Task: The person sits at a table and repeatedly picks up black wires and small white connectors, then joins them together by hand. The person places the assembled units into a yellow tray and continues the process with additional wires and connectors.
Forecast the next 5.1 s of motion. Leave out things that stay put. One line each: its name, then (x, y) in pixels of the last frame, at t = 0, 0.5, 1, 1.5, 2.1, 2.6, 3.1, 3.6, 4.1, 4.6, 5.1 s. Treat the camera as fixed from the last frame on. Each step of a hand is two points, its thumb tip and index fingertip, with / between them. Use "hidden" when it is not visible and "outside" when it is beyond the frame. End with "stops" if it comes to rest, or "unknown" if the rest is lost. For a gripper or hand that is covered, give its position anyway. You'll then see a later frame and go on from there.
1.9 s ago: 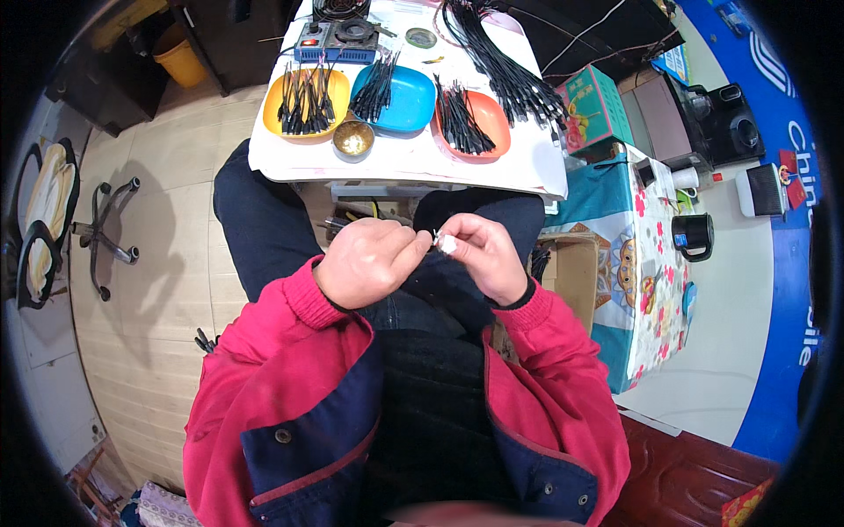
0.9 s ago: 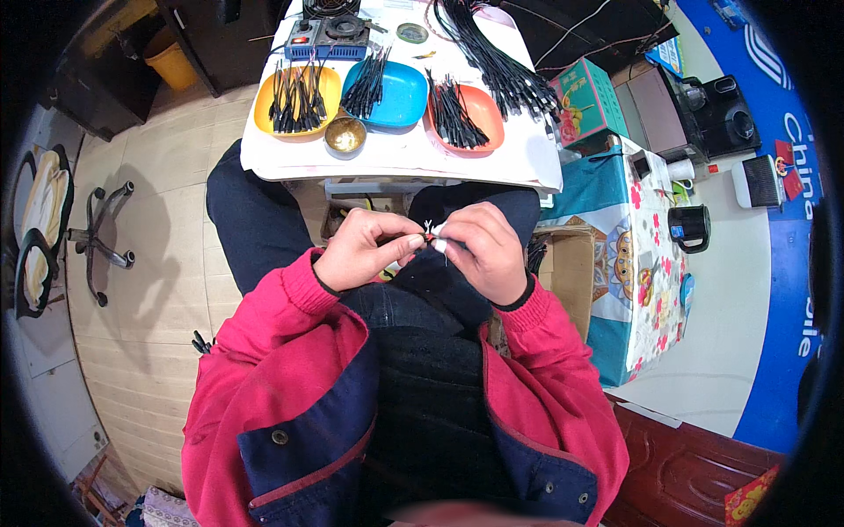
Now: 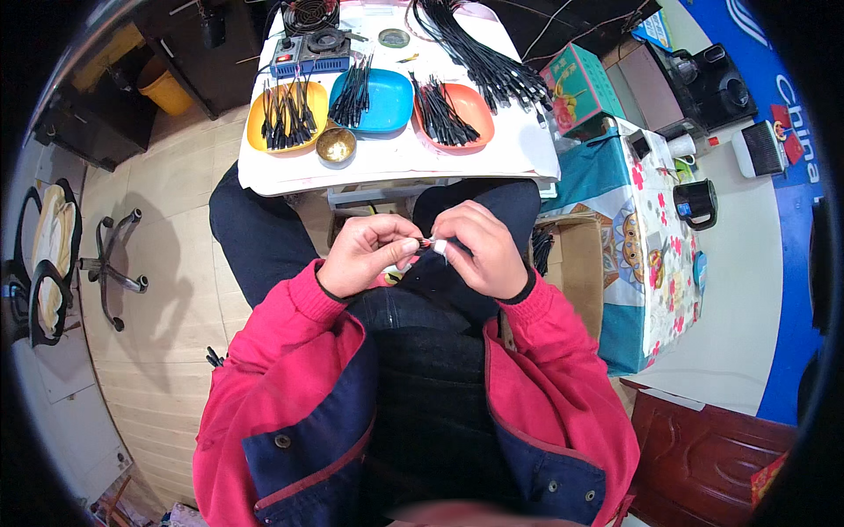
long black multi-head cable assembly: (423, 244) (409, 242) (412, 239) (415, 246) (416, 248) (387, 204) (272, 153) (275, 171) (326, 126) (262, 170) (313, 47)
left hand: (407, 243)/(416, 236) (398, 238)/(412, 237) (404, 239)/(412, 233) (408, 242)/(416, 235) (407, 243)/(421, 246) (372, 212)/(380, 198) (329, 154)/(331, 151) (331, 158)/(333, 155) (324, 133)/(321, 127) (306, 46)/(305, 41) (306, 45)/(303, 46)
right hand: (450, 240)/(450, 231) (431, 247)/(431, 231) (430, 241)/(429, 226) (430, 242)/(426, 243) (434, 247)/(435, 237) (423, 211)/(418, 209) (393, 224)/(392, 222) (384, 230)/(384, 229) (384, 240)/(385, 243) (382, 246)/(384, 248) (383, 247)/(382, 248)

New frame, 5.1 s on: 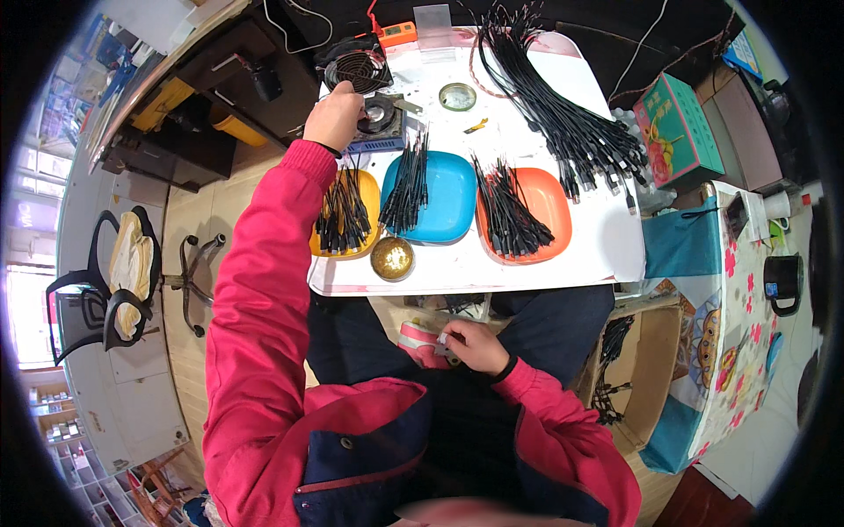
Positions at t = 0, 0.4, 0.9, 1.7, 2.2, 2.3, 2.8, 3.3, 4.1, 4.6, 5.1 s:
long black multi-head cable assembly: (365, 113) (367, 111) (351, 224) (699, 438) (616, 324) hidden hidden hidden hidden hidden hidden
short black connector wire: hidden hidden hidden hidden hidden (335, 186) (306, 153) (322, 261) (402, 339) (417, 349) (427, 364)
short black connector wire: hidden hidden hidden hidden hidden hidden hidden (441, 167) (413, 343) (422, 351) (430, 366)
left hand: (357, 111)/(354, 112) (356, 112)/(354, 112) (339, 230)/(340, 225) (356, 247)/(361, 229) (331, 199)/(330, 194) (336, 179)/(332, 179) (308, 164)/(304, 160) (325, 252)/(333, 249) (397, 337)/(411, 329) (411, 351)/(420, 344) (414, 363)/(426, 365)
right hand: (445, 338)/(445, 335) (446, 338)/(447, 336) (435, 338)/(434, 334) (716, 427)/(697, 424) (608, 331)/(611, 343) (619, 330)/(624, 341) (476, 227)/(481, 223) (443, 156)/(449, 160) (426, 357)/(428, 354) (437, 357)/(437, 345) (441, 361)/(439, 346)

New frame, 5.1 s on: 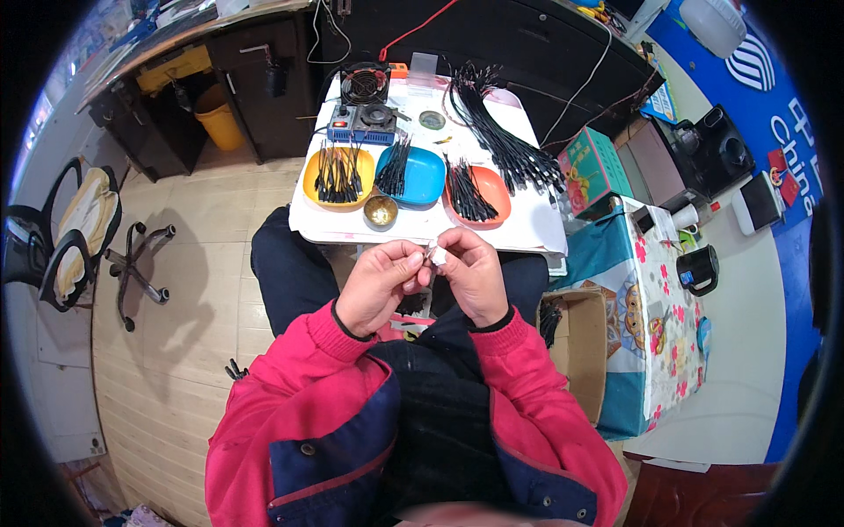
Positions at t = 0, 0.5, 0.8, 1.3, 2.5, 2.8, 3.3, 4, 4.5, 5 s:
short black connector wire: (425, 258) (431, 265) (430, 262) (422, 252) (429, 212) (432, 228) (441, 242) (434, 261) (421, 260) (423, 255)
short black connector wire: (427, 260) (433, 266) (431, 263) (424, 254) (430, 213) (433, 230) (442, 244) (435, 262) (422, 261) (424, 256)
short black connector wire: hidden hidden hidden (471, 194) (434, 228) (437, 232) (445, 243) (436, 260) (423, 259) (426, 254)
left hand: (416, 255)/(425, 258) (423, 266)/(433, 264) (425, 268)/(433, 264) (416, 252)/(421, 254) (424, 213)/(430, 201) (426, 228)/(435, 226) (436, 244)/(441, 245) (429, 263)/(434, 271) (419, 259)/(425, 265) (420, 256)/(427, 260)
right hand: (436, 254)/(434, 244) (441, 258)/(441, 250) (438, 255)/(424, 244) (478, 187)/(480, 189) (435, 236)/(444, 232) (448, 243)/(454, 230) (455, 238)/(455, 231) (476, 234)/(471, 220) (495, 164)/(497, 165) (516, 148)/(519, 149)

